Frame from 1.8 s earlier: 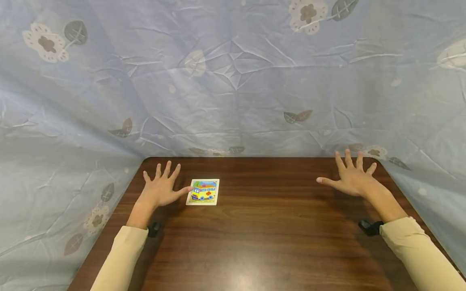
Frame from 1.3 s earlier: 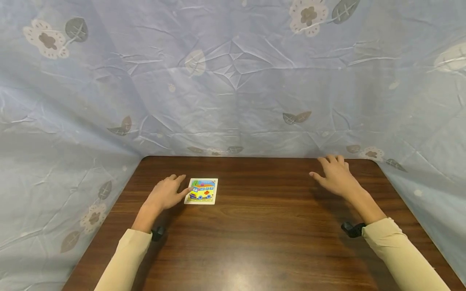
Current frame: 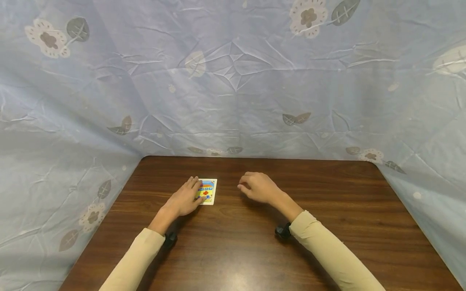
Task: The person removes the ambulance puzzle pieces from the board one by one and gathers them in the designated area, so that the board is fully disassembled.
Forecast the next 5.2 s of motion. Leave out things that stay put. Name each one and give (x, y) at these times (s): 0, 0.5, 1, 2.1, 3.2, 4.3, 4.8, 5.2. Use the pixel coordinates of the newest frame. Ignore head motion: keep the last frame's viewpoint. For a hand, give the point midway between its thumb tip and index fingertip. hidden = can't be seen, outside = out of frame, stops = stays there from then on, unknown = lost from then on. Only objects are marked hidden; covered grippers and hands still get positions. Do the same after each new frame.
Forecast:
blue and orange corner puzzle piece: (210, 184) (210, 184) (210, 184) (209, 183) (210, 183) (210, 181) (218, 179) (240, 179)
right hand: (239, 186) (220, 187) (211, 186) (210, 186) (211, 186) (211, 180) (219, 176) (241, 176)

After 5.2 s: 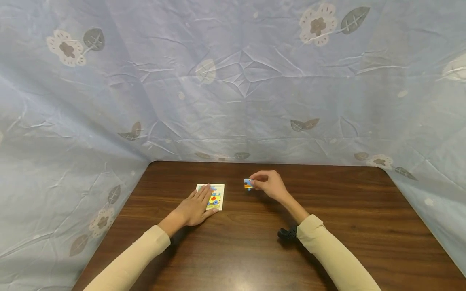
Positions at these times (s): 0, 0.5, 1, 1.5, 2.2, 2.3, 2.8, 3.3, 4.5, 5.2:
blue and orange corner puzzle piece: (248, 184) (274, 186) (299, 186) (308, 189) (310, 191) (310, 191) (310, 190) (310, 191) hidden (310, 191)
right hand: (249, 181) (275, 182) (299, 183) (308, 185) (310, 187) (310, 187) (310, 187) (310, 189) (267, 170) (226, 182)

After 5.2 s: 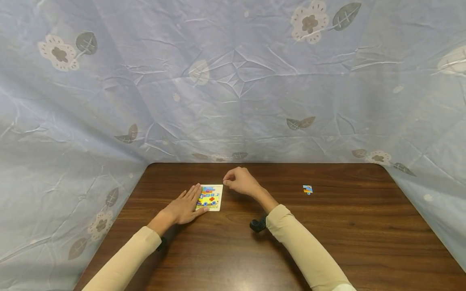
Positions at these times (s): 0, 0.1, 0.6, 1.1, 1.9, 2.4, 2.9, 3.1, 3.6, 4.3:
blue and red edge puzzle piece: (208, 189) (208, 189) (208, 189) (208, 189) (206, 188) (205, 190) (205, 189) (204, 189) (209, 185) (239, 174)
right hand: (223, 183) (220, 184) (212, 188) (209, 190) (209, 190) (212, 194) (211, 193) (210, 192) (212, 187) (240, 176)

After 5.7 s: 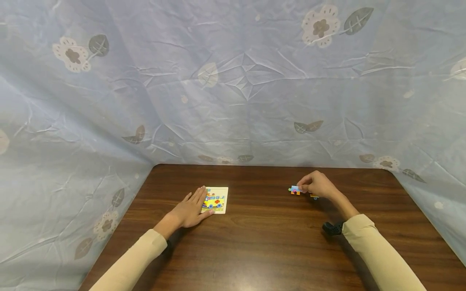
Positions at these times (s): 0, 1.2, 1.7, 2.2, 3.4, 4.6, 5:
right hand: (297, 187) (298, 189) (298, 189) (298, 186) (225, 185) (207, 193) (209, 195)

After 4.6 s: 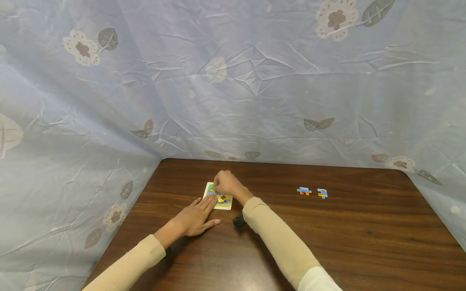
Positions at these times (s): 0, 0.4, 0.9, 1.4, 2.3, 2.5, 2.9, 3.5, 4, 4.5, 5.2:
green corner puzzle piece: (211, 188) (211, 188) (212, 187) (213, 184) (216, 179) (222, 178) (242, 175) (273, 181) (287, 186) stops
right hand: (214, 189) (215, 191) (215, 189) (215, 191) (217, 179) (223, 175) (242, 172) (274, 177) (288, 182) stops

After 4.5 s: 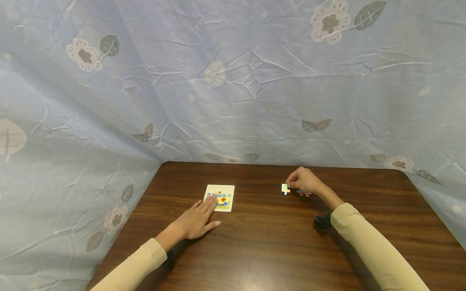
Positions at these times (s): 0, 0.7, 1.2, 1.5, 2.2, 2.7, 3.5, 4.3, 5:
right hand: (286, 185) (287, 186) (287, 188) (287, 189) (280, 178) (247, 182) (225, 198) stops

